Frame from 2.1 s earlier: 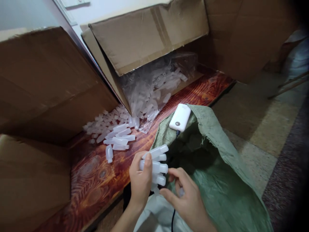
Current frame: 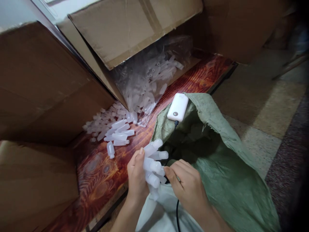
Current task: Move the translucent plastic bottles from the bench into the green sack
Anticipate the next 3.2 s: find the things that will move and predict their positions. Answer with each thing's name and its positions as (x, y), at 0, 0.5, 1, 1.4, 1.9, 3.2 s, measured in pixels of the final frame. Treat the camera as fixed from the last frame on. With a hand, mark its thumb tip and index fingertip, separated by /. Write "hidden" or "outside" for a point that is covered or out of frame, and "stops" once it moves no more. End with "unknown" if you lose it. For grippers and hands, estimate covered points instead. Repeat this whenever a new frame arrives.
bunch of translucent plastic bottles: (154, 166) (153, 168) (152, 170) (153, 168) hidden (138, 170)
right hand: (166, 169)/(169, 180) (165, 173)/(165, 179) (162, 177)/(159, 174) (167, 180)/(158, 172) (163, 177)/(157, 170) (146, 173)/(145, 173)

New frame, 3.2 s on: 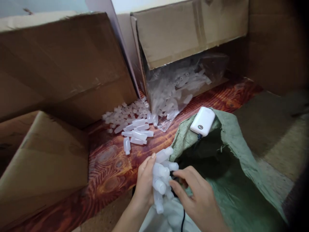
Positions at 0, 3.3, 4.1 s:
bunch of translucent plastic bottles: (162, 175) hidden (117, 109)
right hand: (173, 181)/(171, 180) (128, 125)/(119, 114) (132, 129)/(137, 126)

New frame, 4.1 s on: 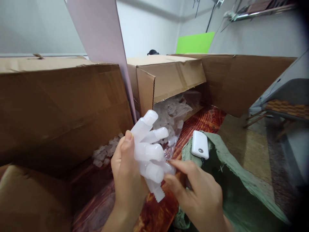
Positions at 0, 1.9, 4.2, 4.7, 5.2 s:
bunch of translucent plastic bottles: (150, 152) (160, 157) (265, 207) hidden hidden
left hand: (132, 132)/(142, 135) (138, 152)/(141, 143) unknown
right hand: (172, 175)/(170, 168) (165, 198)/(167, 188) outside/(291, 208) (241, 202)/(245, 193) (226, 206)/(222, 197)

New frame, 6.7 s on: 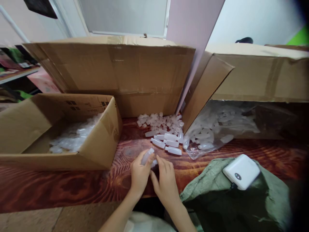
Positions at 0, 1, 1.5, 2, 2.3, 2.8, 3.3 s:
bunch of translucent plastic bottles: (149, 158) (157, 173) (141, 164) (145, 164) (146, 163) (145, 159) (140, 160)
translucent plastic bottle: (174, 151) (174, 151) (170, 150) (160, 159) (156, 162) (151, 163) (147, 163)
left hand: (152, 154)/(151, 152) (148, 158)/(162, 163) (139, 152)/(147, 155) (142, 151)/(153, 155) (143, 150)/(153, 152) (141, 150)/(148, 149) (136, 152)/(144, 151)
right hand: (153, 171)/(155, 157) (157, 180)/(161, 172) (168, 151)/(167, 148) (162, 162)/(167, 151) (157, 164)/(160, 155) (162, 157)/(158, 150) (165, 148)/(164, 139)

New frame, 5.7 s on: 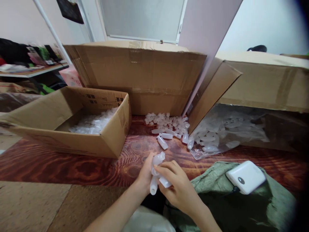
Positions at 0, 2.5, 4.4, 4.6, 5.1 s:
bunch of translucent plastic bottles: (158, 173) (133, 166) hidden (162, 191) (181, 214)
handful of translucent bottle caps: hidden (160, 121) (173, 157) (182, 172) (207, 209)
left hand: (157, 151)/(157, 160) (133, 147)/(140, 147) unknown
right hand: (161, 181)/(153, 169) (155, 126)/(156, 122) (171, 154)/(167, 148) (180, 168)/(176, 164) (212, 219)/(201, 206)

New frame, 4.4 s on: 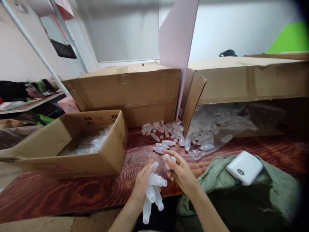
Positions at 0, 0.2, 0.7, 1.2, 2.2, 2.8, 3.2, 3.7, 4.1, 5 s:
bunch of translucent plastic bottles: hidden (165, 198) (185, 216) (202, 230) outside outside outside (204, 215) (209, 217) (217, 228)
handful of translucent bottle caps: (169, 161) (181, 174) (209, 206) outside outside outside outside outside outside hidden
right hand: (166, 158)/(164, 154) (177, 170)/(174, 167) (216, 215)/(202, 204) (232, 226)/outside outside outside outside outside outside/(228, 227) outside

